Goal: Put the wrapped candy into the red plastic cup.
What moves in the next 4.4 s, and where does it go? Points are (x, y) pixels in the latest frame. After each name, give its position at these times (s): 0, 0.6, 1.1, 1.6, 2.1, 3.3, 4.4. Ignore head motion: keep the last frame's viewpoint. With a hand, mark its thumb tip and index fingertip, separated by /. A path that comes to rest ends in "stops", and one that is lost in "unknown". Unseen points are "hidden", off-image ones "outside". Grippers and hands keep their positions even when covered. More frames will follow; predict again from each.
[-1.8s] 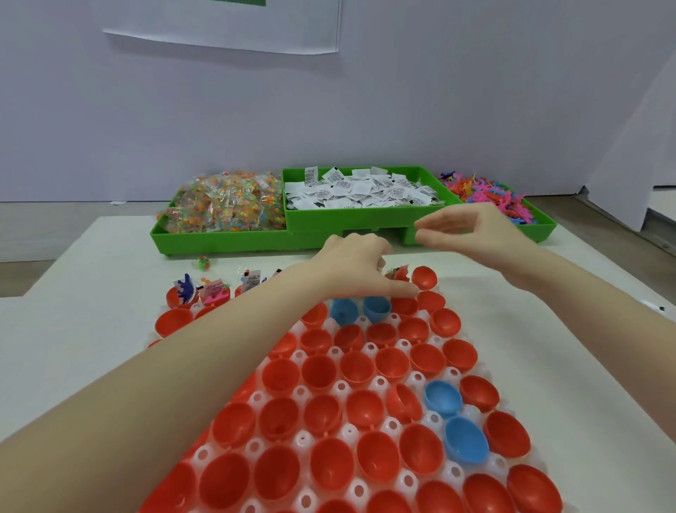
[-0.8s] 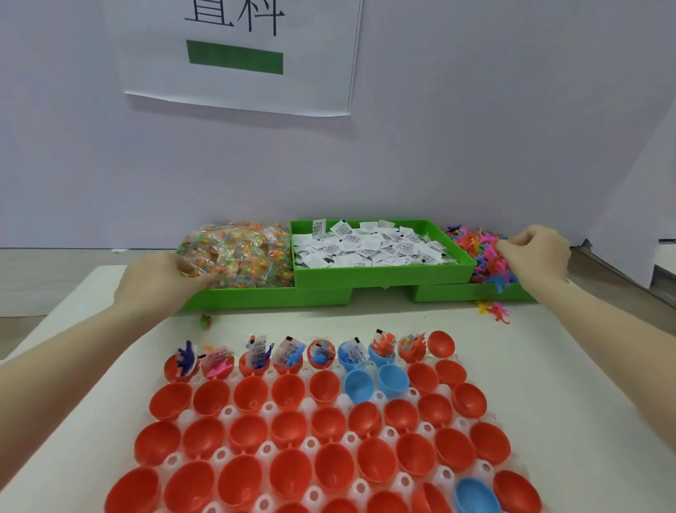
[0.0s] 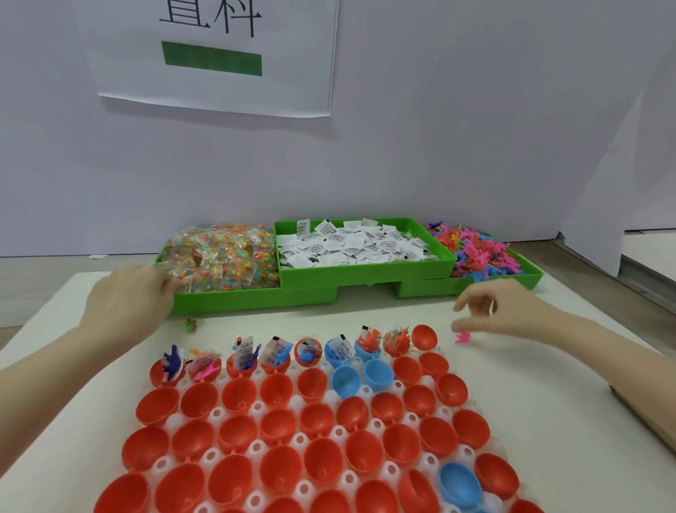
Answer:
pink toy figure: (463, 337) hidden hidden hidden (414, 257) (494, 350) (433, 287)
small white sachet: hidden hidden hidden hidden (356, 290) (402, 323) (422, 288)
clear-wrapped colorful candy: hidden (161, 256) (105, 350) (123, 369) (266, 365) hidden hidden
left hand: (164, 276)/(154, 295) (143, 259)/(162, 255) (93, 334)/(120, 334) (111, 350)/(135, 344) (278, 341)/(293, 321) (467, 398)/(464, 345) (447, 290)/(434, 263)
right hand: (449, 331)/(459, 318) (457, 249)/(441, 248) (407, 254)/(415, 245) (415, 214)/(432, 238) (320, 320)/(342, 305) (589, 431)/(527, 363) (442, 293)/(445, 289)

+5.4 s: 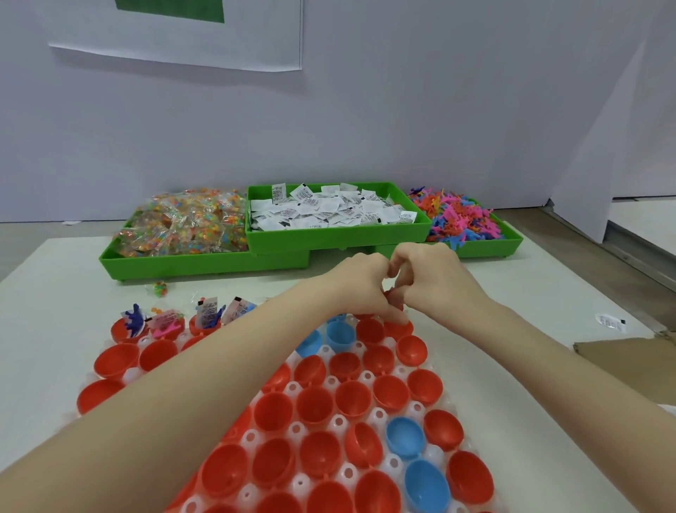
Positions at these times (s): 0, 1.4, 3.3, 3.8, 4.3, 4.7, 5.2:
clear-wrapped colorful candy: hidden hidden hidden (50, 381) (112, 327) hidden hidden
pink toy figure: hidden hidden hidden hidden (316, 170) (170, 357) (85, 455)
small white sachet: hidden hidden hidden hidden (213, 186) (3, 456) outside
left hand: (406, 319)/(386, 289) (178, 234)/(146, 263) unknown
right hand: (389, 300)/(391, 280) (437, 225)/(446, 218) (381, 219)/(376, 218) (369, 200)/(378, 205) (207, 183)/(236, 193) outside/(32, 396) unknown

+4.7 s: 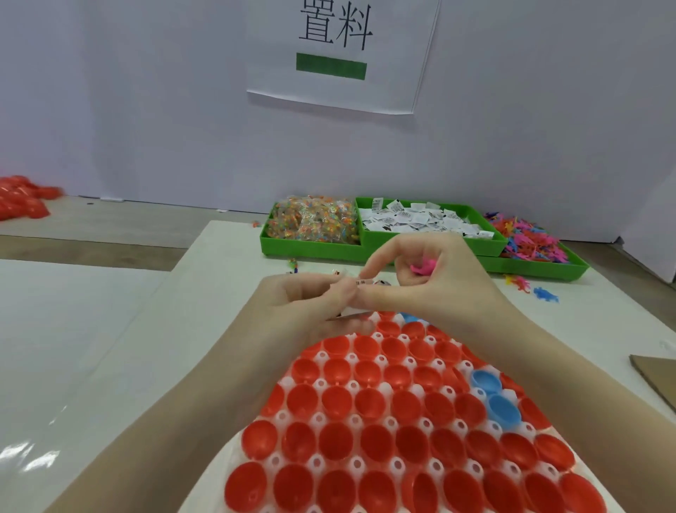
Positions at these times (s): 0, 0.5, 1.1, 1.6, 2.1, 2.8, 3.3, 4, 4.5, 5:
clear-wrapped colorful candy: hidden hidden hidden hidden (300, 361) hidden hidden (283, 316) stops
pink toy figure: (425, 268) (399, 297) (373, 306) (350, 361) (296, 370) (286, 316) (285, 319) stops
small white sachet: (357, 296) (346, 307) (369, 294) (355, 346) (295, 366) hidden hidden hidden hidden hidden
left hand: (360, 280)/(388, 293) (342, 286)/(369, 291) (363, 280)/(396, 281) (352, 331)/(387, 317) (271, 342)/(288, 350) (283, 322)/(274, 304) (279, 323)/(273, 305) (241, 241)/(244, 238) (313, 221)/(297, 237) (306, 205)/(296, 210)
right hand: (348, 289)/(355, 279) (387, 287)/(349, 249) (385, 324)/(365, 256) (339, 380)/(336, 345) (298, 381)/(298, 364) (279, 317)/(273, 304) (273, 319)/(265, 306) (529, 199)/(528, 197) (520, 242)/(521, 240) (520, 249)/(526, 244)

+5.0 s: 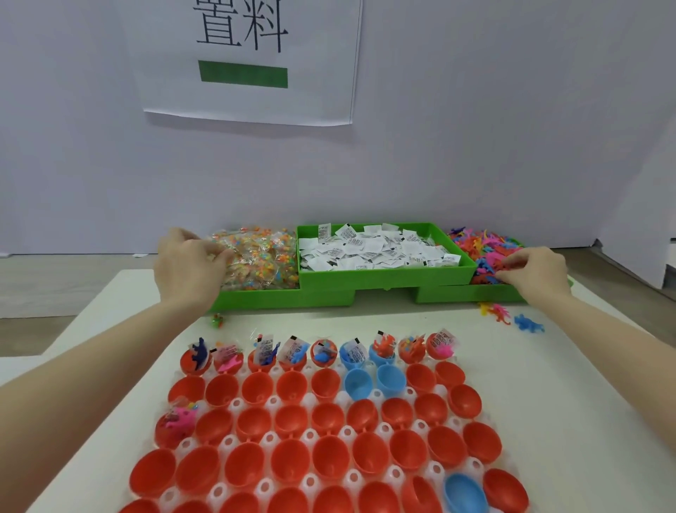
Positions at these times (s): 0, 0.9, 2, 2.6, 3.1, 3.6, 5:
clear-wrapped colorful candy: hidden (220, 253) (242, 312) (319, 314) hidden hidden hidden
pink toy figure: hidden hidden (431, 237) (356, 319) (370, 295) (307, 329) (212, 406)
small white sachet: hidden hidden (404, 235) (304, 328) (302, 344) (279, 337) (210, 402)
left hand: (230, 244)/(221, 249) (203, 240)/(221, 239) (232, 276)/(261, 284) (315, 326)/(338, 283) (313, 348)/(337, 335) (293, 348)/(322, 333) (213, 451)/(203, 374)
right hand: (494, 269)/(500, 262) (502, 241)/(515, 249) (384, 211)/(391, 226) (320, 263)/(304, 284) (389, 272)/(364, 256) (320, 334)/(257, 327) (202, 412)/(202, 409)

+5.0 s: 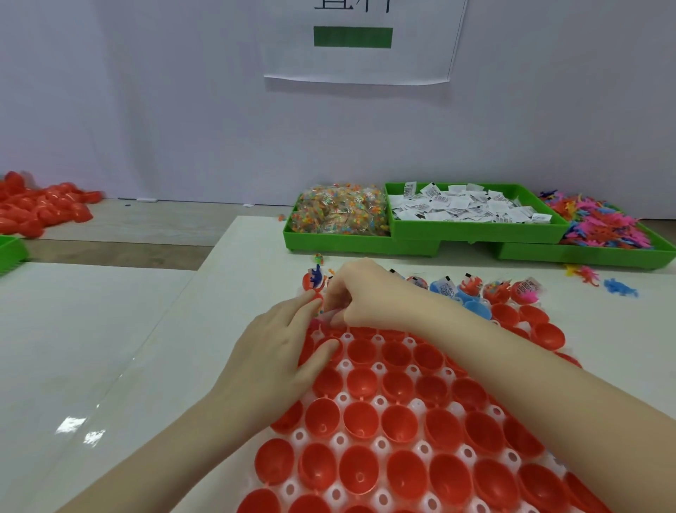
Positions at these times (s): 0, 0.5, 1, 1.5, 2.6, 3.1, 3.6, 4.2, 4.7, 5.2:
clear-wrapped colorful candy: hidden hidden hidden hidden (322, 204) (324, 215) (316, 224) (361, 227) hidden hidden
orange toy figure: hidden hidden hidden hidden hidden (598, 200) hidden hidden (443, 243) (437, 242)
small white sachet: hidden hidden hidden hidden hidden hidden hidden (470, 180) (380, 236) (401, 265)
left hand: (341, 337)/(325, 288) (334, 343)/(323, 324) (339, 254)/(323, 254) (336, 215)/(330, 231) (329, 191)/(333, 197) (326, 200)/(332, 204) (324, 210)/(328, 213) (365, 213)/(369, 217) (393, 236)/(422, 233) (421, 259)/(430, 257)
right hand: (324, 316)/(322, 315) (320, 324)/(319, 307) (523, 173)/(527, 189) (572, 238)/(577, 236) (589, 209)/(595, 216) (586, 194)/(593, 192) (503, 222)/(523, 214) (466, 179)/(470, 181) (377, 234)/(402, 234) (440, 208)/(409, 182)

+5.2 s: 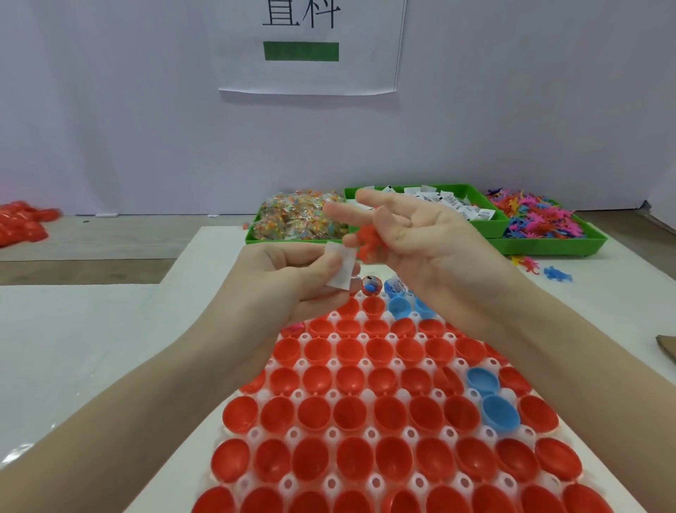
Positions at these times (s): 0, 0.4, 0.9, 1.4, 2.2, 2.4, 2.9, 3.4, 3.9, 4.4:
orange toy figure: (368, 242) (354, 257) (305, 261) (311, 288) (320, 325) (318, 327) (314, 331) stops
small white sachet: (340, 265) (350, 262) (303, 273) (310, 294) (320, 323) (319, 324) (316, 329) stops
left hand: (347, 258)/(361, 256) (345, 255)/(381, 247) (294, 270)/(289, 237) (321, 370)/(315, 370) (300, 340)/(309, 336) (299, 338)/(310, 338) (296, 285)/(301, 288) (300, 225)/(278, 238) (311, 220)/(305, 221) (297, 219)/(294, 217)
right hand: (362, 212)/(341, 189) (351, 226)/(338, 183) (289, 270)/(293, 260) (304, 321)/(307, 308) (315, 311)/(307, 305) (317, 317)/(310, 312) (326, 296)/(315, 284) (522, 228)/(540, 218) (534, 185)/(539, 183) (445, 210)/(454, 221)

